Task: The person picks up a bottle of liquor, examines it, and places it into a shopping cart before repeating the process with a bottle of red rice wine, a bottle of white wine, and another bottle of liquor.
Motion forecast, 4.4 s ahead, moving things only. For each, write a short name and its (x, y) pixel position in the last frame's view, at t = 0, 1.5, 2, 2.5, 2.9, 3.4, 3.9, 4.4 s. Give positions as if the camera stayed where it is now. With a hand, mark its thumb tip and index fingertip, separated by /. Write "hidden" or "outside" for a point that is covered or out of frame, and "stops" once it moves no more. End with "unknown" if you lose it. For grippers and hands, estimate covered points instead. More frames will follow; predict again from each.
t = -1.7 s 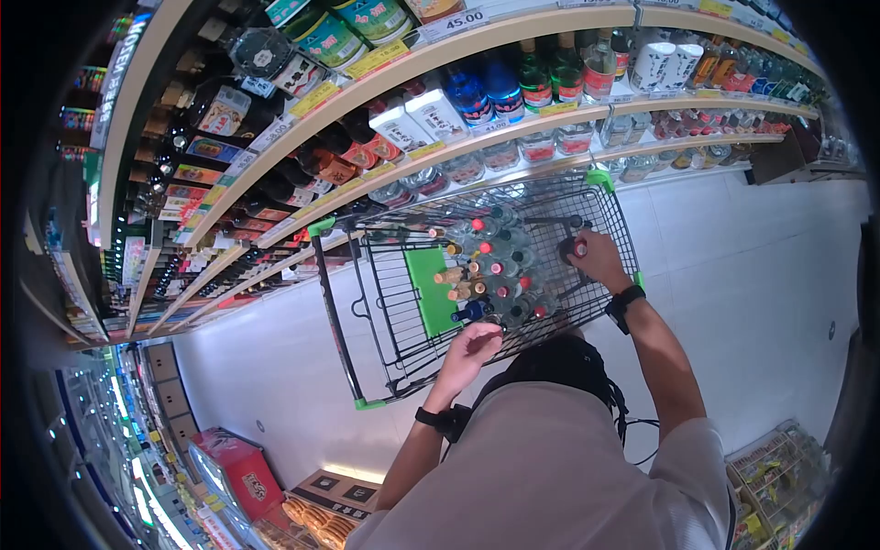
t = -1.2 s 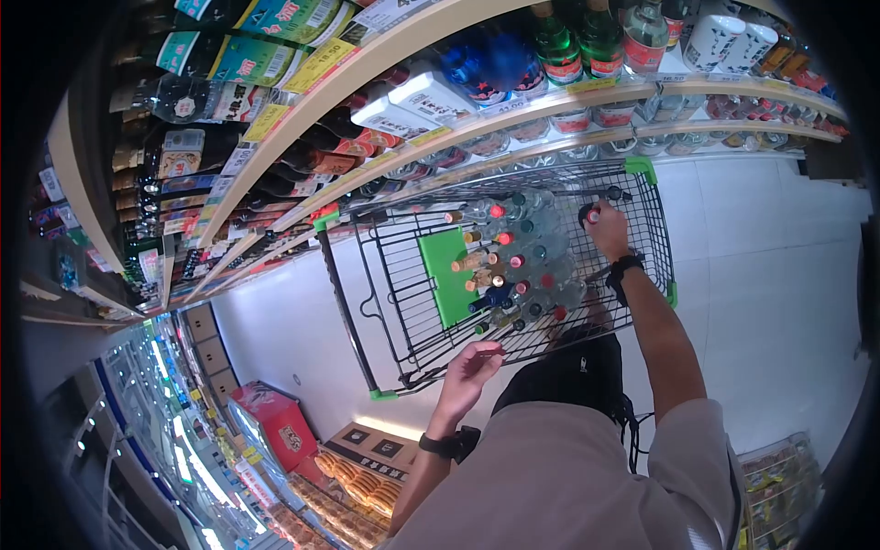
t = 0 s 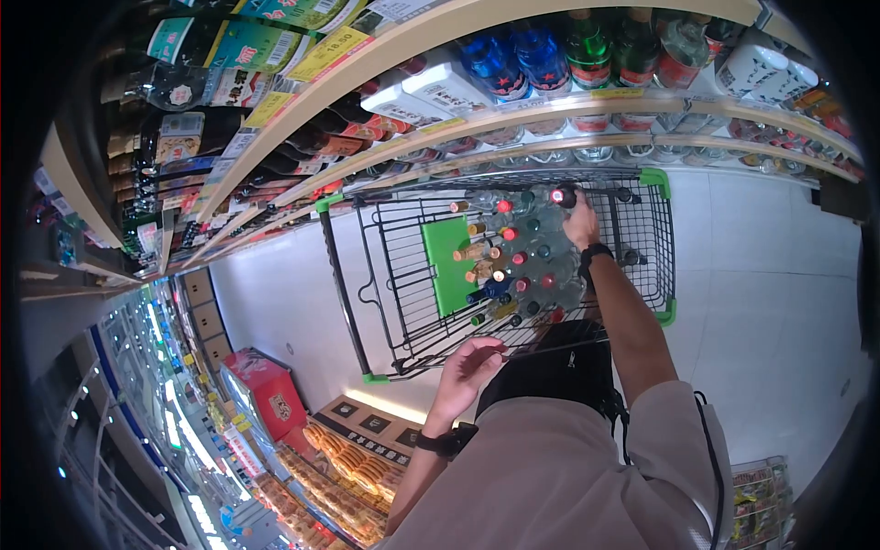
shopping cart with green trim: (509, 261) (495, 260) (478, 270) (460, 266) (452, 268) (447, 268) (446, 273) (453, 273)
dark brown bottle with red cap: (564, 198) (510, 212) stops
left hand: (497, 358)/(499, 344) (407, 383)/(408, 374) (393, 382)/(400, 379) (385, 379)/(389, 375) (379, 376)/(384, 372) (379, 373)/(384, 370) (388, 359)/(384, 349) (390, 357)/(389, 350)
right hand: (568, 212)/(574, 195) (564, 340)/(569, 336) (566, 357)/(564, 338) (572, 354)/(571, 335) (559, 350)/(564, 327) (549, 348)/(558, 326) (567, 345)/(570, 335) (614, 277)/(616, 287)

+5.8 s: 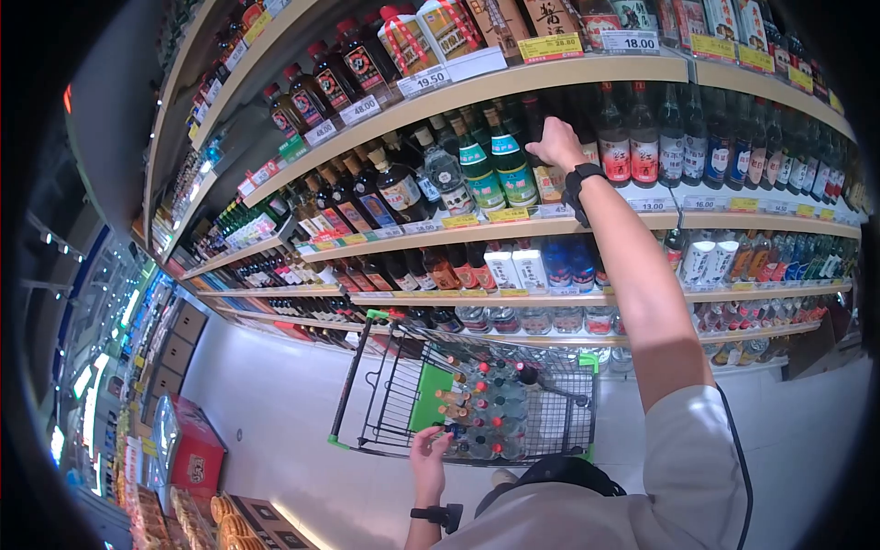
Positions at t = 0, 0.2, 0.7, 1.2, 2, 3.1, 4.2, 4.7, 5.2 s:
dark brown bottle with red cap and yellow label: (545, 162) (544, 162) (548, 162) (554, 164) (555, 263) (508, 322) (522, 328) (514, 347) (436, 390)
left hand: (445, 440)/(437, 430) (453, 439)/(447, 430) (464, 442)/(462, 435) (462, 442)/(459, 435) (478, 351)/(484, 332) (467, 354)/(490, 330) (506, 354)/(561, 346) (480, 362)/(529, 358) (407, 392)/(453, 407)
right hand: (531, 146)/(546, 133) (530, 151)/(549, 136) (533, 150)/(549, 127) (542, 149)/(559, 133) (560, 213)/(568, 201) (491, 272)/(507, 242) (505, 237)/(516, 211) (500, 264)/(516, 258) (439, 307)/(458, 327)

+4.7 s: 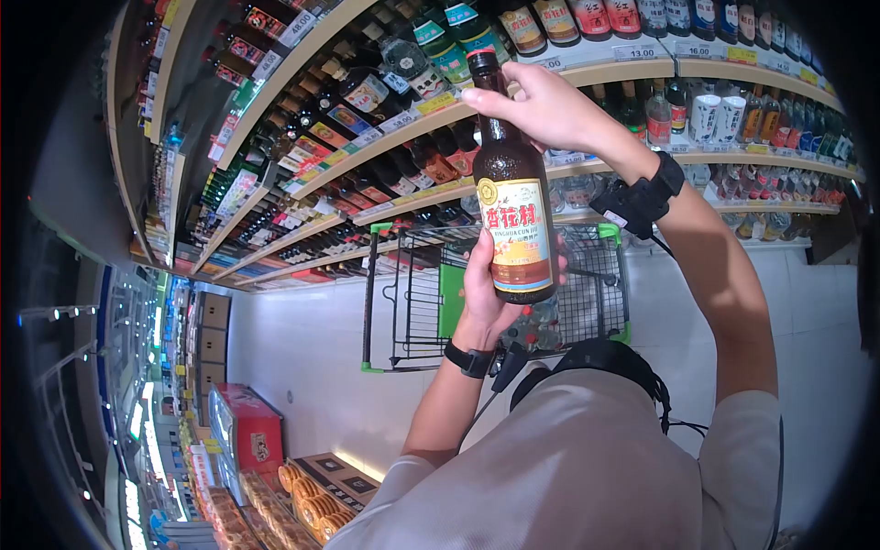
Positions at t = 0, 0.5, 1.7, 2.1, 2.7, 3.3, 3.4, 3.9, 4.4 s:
dark brown bottle with red cap and yellow label: (513, 202) (414, 286) (463, 313) (519, 279) (546, 267) (543, 260) (542, 261) (533, 261) (502, 280)
left hand: (477, 227)/(535, 215) (412, 288)/(465, 293) (400, 323)/(404, 312) (405, 319)/(408, 311) (426, 312)/(426, 305) (444, 307)/(444, 300) (444, 306)/(444, 299) (438, 310)/(441, 302) (435, 329)/(436, 322)
right hand: (468, 104)/(491, 102) (420, 179)/(448, 199) (507, 299)/(524, 300) (544, 284)/(552, 276) (556, 281)/(555, 272) (549, 274)/(550, 267) (546, 275)/(549, 268) (545, 273)/(545, 268) (558, 298)/(562, 298)

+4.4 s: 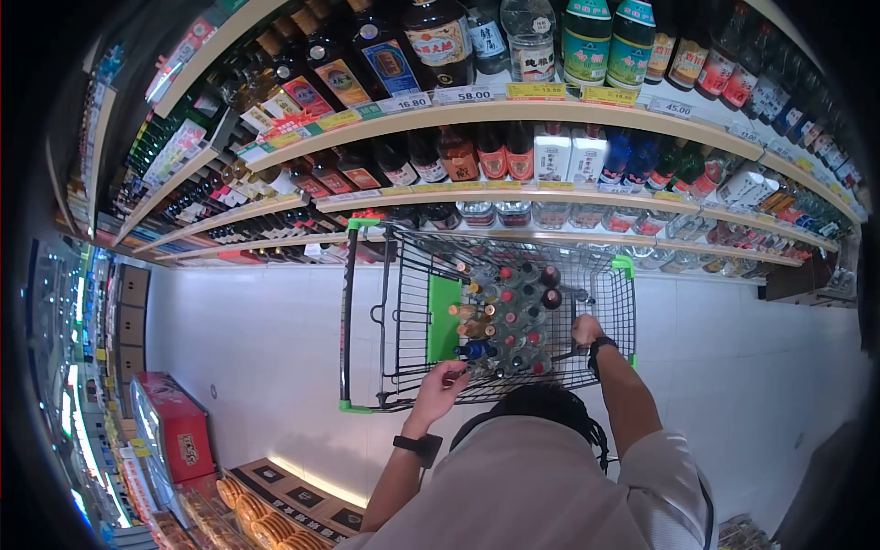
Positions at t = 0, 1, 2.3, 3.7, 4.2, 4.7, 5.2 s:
shopping cart with green trim: (495, 313) (495, 307) (463, 317) (449, 314) stops
green bottle with teal label and gold cap: (631, 41) (631, 41) (631, 41) (643, 49) (718, 76) (595, 271) (568, 298)
left hand: (468, 379)/(465, 367) (435, 404)/(434, 403) (435, 391)/(428, 384) (517, 399)/(513, 389) (534, 363)/(528, 349) (620, 344)/(586, 287) (602, 380)/(577, 328)
right hand: (572, 330)/(573, 328) (589, 392)/(591, 383) (592, 301)/(593, 316) (661, 6)/(669, 3) (771, 39)/(764, 35) (635, 253)/(631, 217) (607, 223)/(602, 241)

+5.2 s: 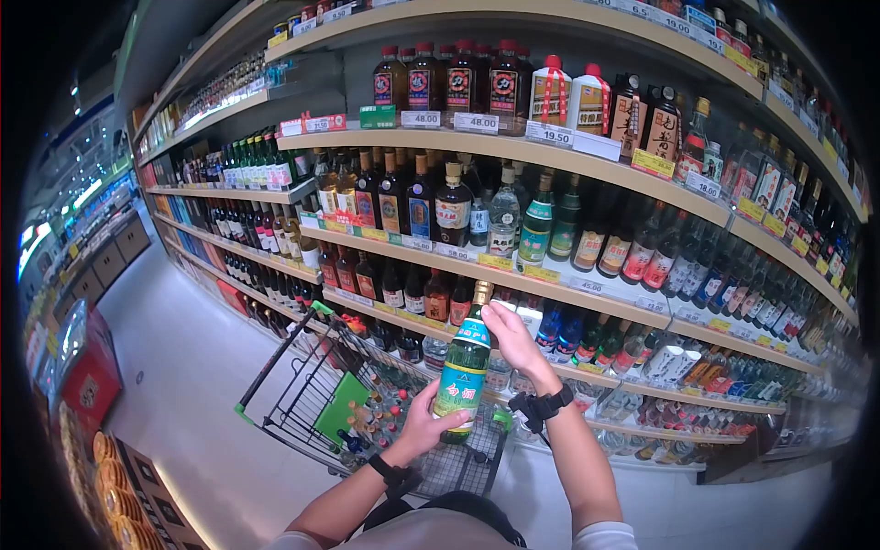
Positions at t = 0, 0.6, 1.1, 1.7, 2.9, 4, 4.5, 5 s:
green bottle with teal label and gold cap: (463, 374) (401, 359) (359, 360) (356, 327) (325, 312) (328, 311) (328, 326) (346, 371)
left hand: (468, 416)/(460, 381) (377, 390)/(384, 360) (306, 362)/(349, 375) (319, 329)/(333, 344) (276, 310)/(305, 321) (271, 319)/(300, 317) (299, 336)/(323, 344) (317, 370)/(337, 379)
right hand: (483, 309)/(483, 325) (410, 296)/(408, 309) (349, 293)/(349, 288) (348, 250)/(350, 258) (312, 224)/(314, 230) (319, 232)/(317, 243) (280, 273)/(295, 265) (318, 321)/(338, 326)

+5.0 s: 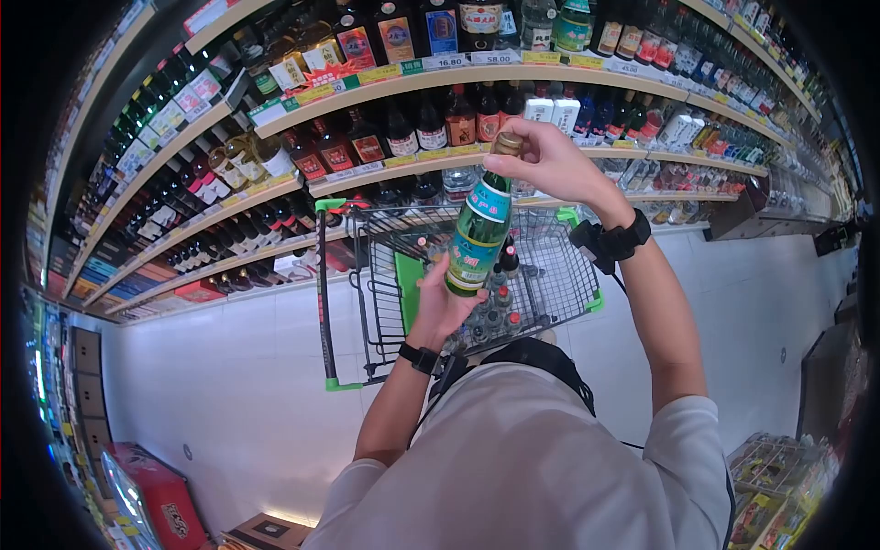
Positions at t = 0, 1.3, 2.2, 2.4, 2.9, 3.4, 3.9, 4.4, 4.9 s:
shopping cart with green trim: (465, 286) (465, 286) (465, 286) (465, 286) (468, 278) (464, 282) (471, 279) (481, 276) (473, 278)
green bottle with teal label and gold cap: (480, 228) (545, 277) (518, 280) stops
left hand: (444, 251)/(474, 244) (449, 297)/(454, 298) (452, 311)/(457, 311) (450, 312)/(455, 312) (450, 309)/(456, 310) (448, 325)/(447, 325) (453, 367)/(449, 367) (459, 360)/(447, 362) (451, 364)/(443, 370)
right hand: (487, 163)/(501, 160) (547, 273)/(555, 265) (520, 269)/(521, 264) (515, 275)/(519, 267) (551, 306)/(553, 300) (558, 317)/(557, 316) (564, 317)/(563, 316) (585, 326)/(578, 316) (588, 334)/(574, 322)

